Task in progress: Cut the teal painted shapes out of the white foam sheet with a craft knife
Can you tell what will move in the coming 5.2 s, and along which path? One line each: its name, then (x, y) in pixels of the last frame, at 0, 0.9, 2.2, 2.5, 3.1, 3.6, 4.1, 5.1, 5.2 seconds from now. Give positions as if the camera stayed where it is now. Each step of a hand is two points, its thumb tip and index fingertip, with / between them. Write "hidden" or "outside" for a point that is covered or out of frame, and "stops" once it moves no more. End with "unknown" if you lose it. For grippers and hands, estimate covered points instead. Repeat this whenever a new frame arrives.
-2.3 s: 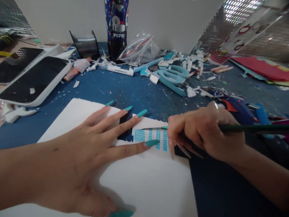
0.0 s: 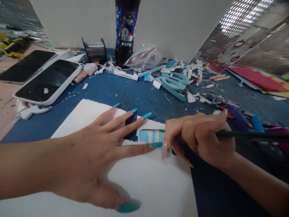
green-handled paintbrush: (222, 134) (229, 133) (227, 135) (228, 136) (231, 136) (228, 137) (225, 134) (233, 139) (233, 140)
right hand: (207, 122)/(203, 154) (210, 124)/(213, 158) (196, 129)/(196, 158) (199, 127)/(211, 160) (200, 125)/(208, 158) (212, 127)/(211, 156) (208, 120)/(205, 152) (196, 132)/(206, 164) (201, 134)/(207, 167)

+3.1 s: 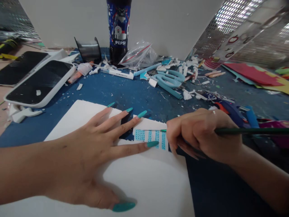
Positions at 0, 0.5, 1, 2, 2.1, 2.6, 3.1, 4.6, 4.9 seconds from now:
green-handled paintbrush: (222, 131) (219, 132) (216, 129) (223, 134) (223, 134) (234, 139) (230, 123) (210, 105) hidden
left hand: (118, 193)/(149, 145) (121, 196)/(150, 144) (120, 200)/(150, 144) (117, 198)/(149, 145) (118, 198)/(149, 145) (121, 200)/(150, 145) (125, 204)/(154, 152) (123, 199)/(155, 154) (121, 192)/(154, 151)
right hand: (191, 122)/(201, 154) (202, 123)/(204, 152) (198, 116)/(198, 148) (187, 128)/(199, 160) (191, 130)/(200, 162) (188, 118)/(197, 158) (217, 95)/(197, 141) (199, 96)/(179, 83) (189, 119)/(163, 98)

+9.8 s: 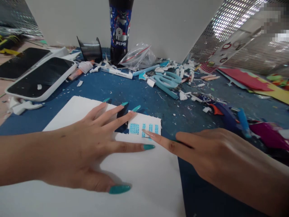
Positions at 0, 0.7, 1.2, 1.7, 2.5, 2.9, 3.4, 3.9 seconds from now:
left hand: (115, 183)/(148, 146) (115, 182)/(147, 146) (116, 180)/(150, 146) (115, 176)/(150, 147) (113, 178)/(145, 147) (114, 176)/(145, 145) (114, 178)/(147, 146) (115, 175)/(147, 146)
right hand: (192, 145)/(152, 134) (185, 147)/(149, 135) (184, 144)/(149, 134) (200, 123)/(163, 112) (187, 132)/(156, 119) (185, 132)/(154, 120) (187, 134)/(156, 120) (183, 134)/(155, 120)

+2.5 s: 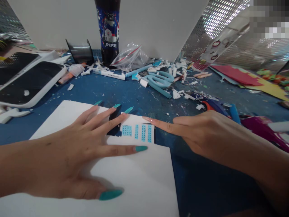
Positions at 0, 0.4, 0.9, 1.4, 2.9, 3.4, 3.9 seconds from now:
right hand: (179, 131)/(148, 120) (178, 131)/(147, 120) (179, 132)/(149, 121) (175, 132)/(147, 120) (195, 151)/(156, 134) (194, 157)/(153, 139) (193, 151)/(152, 139)

